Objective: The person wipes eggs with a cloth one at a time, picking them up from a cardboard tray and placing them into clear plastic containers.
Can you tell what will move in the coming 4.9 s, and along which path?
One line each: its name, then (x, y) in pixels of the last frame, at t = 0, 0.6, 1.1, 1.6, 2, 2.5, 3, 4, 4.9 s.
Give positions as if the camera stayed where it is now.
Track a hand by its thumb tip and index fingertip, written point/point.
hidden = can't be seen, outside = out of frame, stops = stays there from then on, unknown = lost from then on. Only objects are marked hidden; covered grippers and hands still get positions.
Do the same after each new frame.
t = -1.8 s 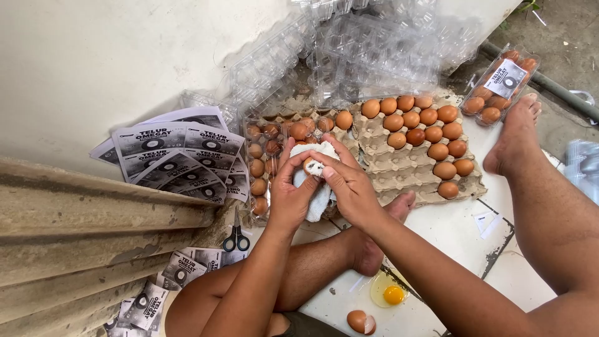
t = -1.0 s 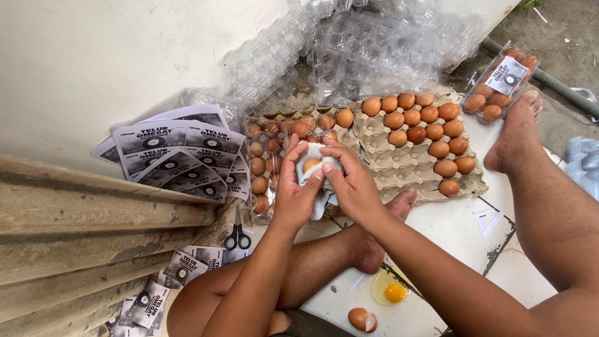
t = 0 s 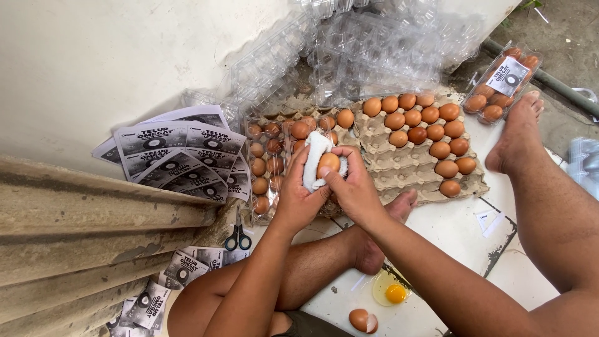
brown egg: (328, 164) (332, 162) (339, 155) (343, 148) (342, 154) (341, 152) (338, 155) (329, 173) (328, 173)
left hand: (331, 183)/(310, 143) (326, 184)/(300, 143) (330, 188)/(317, 145) (326, 181)/(303, 141) (325, 181)/(304, 142) (324, 182)/(305, 143) (329, 182)/(308, 144) (339, 186)/(314, 154) (335, 183)/(312, 156)
right hand: (324, 169)/(333, 150) (327, 175)/(340, 141) (331, 164)/(337, 139) (341, 159)/(347, 132) (341, 162)/(348, 144) (346, 158)/(358, 152) (346, 161)/(355, 143) (320, 186)/(339, 168) (318, 186)/(341, 170)

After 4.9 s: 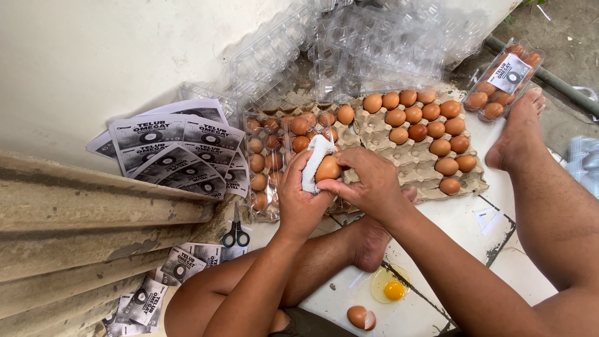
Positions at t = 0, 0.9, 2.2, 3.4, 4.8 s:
right hand: (318, 182)/(341, 166) (342, 167)/(335, 158) (342, 167)/(333, 159) (380, 162)/(370, 139) (379, 168)/(380, 163)

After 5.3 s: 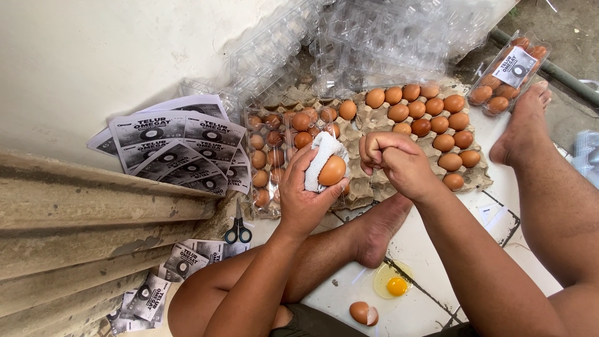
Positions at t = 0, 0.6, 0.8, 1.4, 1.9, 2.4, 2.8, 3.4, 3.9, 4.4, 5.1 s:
white cloth: (324, 156) (329, 158) (329, 158) (334, 169) (334, 156) (342, 155) (320, 146) (344, 160) (404, 98) (408, 98) (399, 107)
brown egg: (331, 170) (334, 168) (333, 168) (335, 168) (330, 166) (323, 161) (312, 166) (312, 155) (308, 169) (309, 177) (309, 179)
left hand: (345, 182)/(315, 150) (349, 181)/(321, 149) (349, 182)/(321, 150) (351, 180)/(329, 149) (344, 173)/(329, 149) (339, 169)/(321, 144) (328, 171)/(314, 148) (327, 169)/(305, 143) (308, 181)/(312, 163) (307, 184)/(303, 179) (299, 171)/(305, 168)
right hand: (378, 165)/(381, 166) (378, 165)/(382, 162) (380, 163)/(383, 162) (345, 149)/(328, 133) (350, 148)/(337, 135) (350, 152)/(346, 131) (326, 167)/(326, 146) (345, 156)/(340, 134) (436, 79)/(429, 61) (437, 80)/(428, 68) (424, 87)/(415, 72)

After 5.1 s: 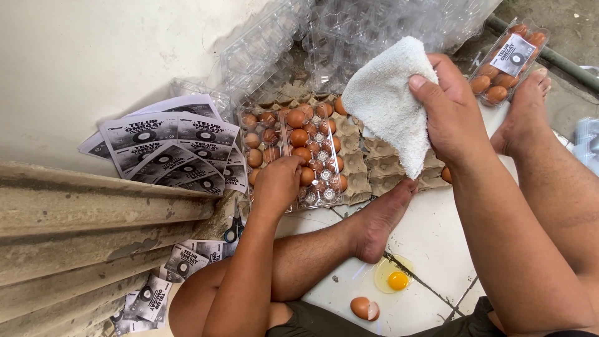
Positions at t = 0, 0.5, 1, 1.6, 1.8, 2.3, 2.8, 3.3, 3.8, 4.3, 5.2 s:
white cloth: (391, 100) (300, 145) (306, 152) (316, 160) (315, 161) (317, 160) (327, 164) (332, 171) (331, 174) (337, 168) (348, 155)
light brown egg: (396, 124) (396, 124) (397, 123) (397, 124) (397, 122) (351, 108) (315, 155) (327, 151) (323, 154) (313, 155) (319, 150)
left hand: (295, 169)/(301, 165) (288, 150)/(281, 134) (297, 156)/(279, 133) (296, 158)/(291, 139) (303, 156)/(295, 140) (303, 170)/(294, 141) (325, 168)/(298, 134) (312, 162)/(303, 133) (326, 166)/(315, 139) (311, 166)/(307, 145) (322, 162)/(310, 139)
right hand: (416, 79)/(407, 64) (327, 149)/(300, 141) (398, 134)/(402, 117) (402, 132)/(399, 122) (398, 131)/(399, 117) (349, 129)/(360, 92) (318, 168)/(316, 138) (329, 163)/(326, 136) (333, 166)/(318, 138) (339, 154)/(336, 117) (345, 158)/(340, 132)

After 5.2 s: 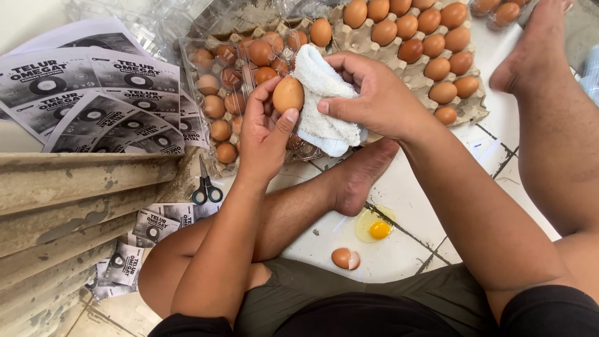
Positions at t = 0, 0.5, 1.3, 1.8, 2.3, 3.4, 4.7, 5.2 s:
white cloth: (326, 101) (313, 100) (310, 97) (313, 102) (317, 97) (352, 63) (299, 119) (294, 127)
light brown egg: (288, 95) (293, 98) (299, 109) (300, 111) hidden (312, 135) (283, 121) (281, 127)
left hand: (294, 111)/(278, 81) (299, 112)/(291, 87) (301, 120)/(296, 90) (304, 124)/(300, 91) (309, 139)/(311, 106) (305, 160)/(309, 108) (291, 133)/(288, 100) (290, 137)/(286, 108)
right hand: (321, 105)/(315, 70) (304, 105)/(316, 56) (311, 103)/(320, 52) (322, 107)/(337, 47) (321, 104)/(335, 48) (379, 43)/outside (307, 131)/(302, 76) (300, 139)/(298, 88)

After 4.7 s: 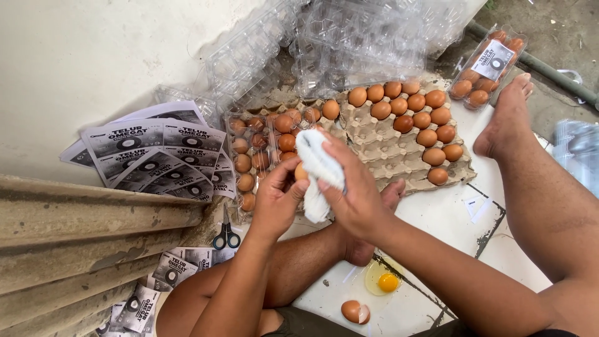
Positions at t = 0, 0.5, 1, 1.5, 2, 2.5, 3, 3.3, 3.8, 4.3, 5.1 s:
white cloth: (318, 171) (313, 177) (308, 178) (327, 170) (313, 181) (336, 154) (340, 169) (337, 170) (336, 174) (336, 174) (338, 178)
light brown egg: (303, 174) (301, 179) (307, 181) (314, 183) (316, 185) (319, 187) (318, 189) (314, 197) (325, 197) stops
left hand: (309, 184)/(307, 159) (308, 187)/(305, 165) (317, 184)/(305, 162) (326, 201)/(311, 167) (324, 197)/(311, 180) (321, 208)/(310, 173) (321, 210)/(303, 175) (326, 216)/(309, 176) (336, 212)/(330, 167) (333, 209)/(328, 166) (337, 210)/(327, 177)
right hand: (324, 180)/(321, 142) (317, 187)/(317, 150) (306, 192)/(304, 159) (340, 152)/(329, 131) (316, 185)/(309, 151) (342, 149)/(331, 114) (353, 162)/(337, 158) (335, 162)/(331, 160) (332, 160)/(328, 162) (332, 160)/(327, 160) (331, 170)/(328, 171)

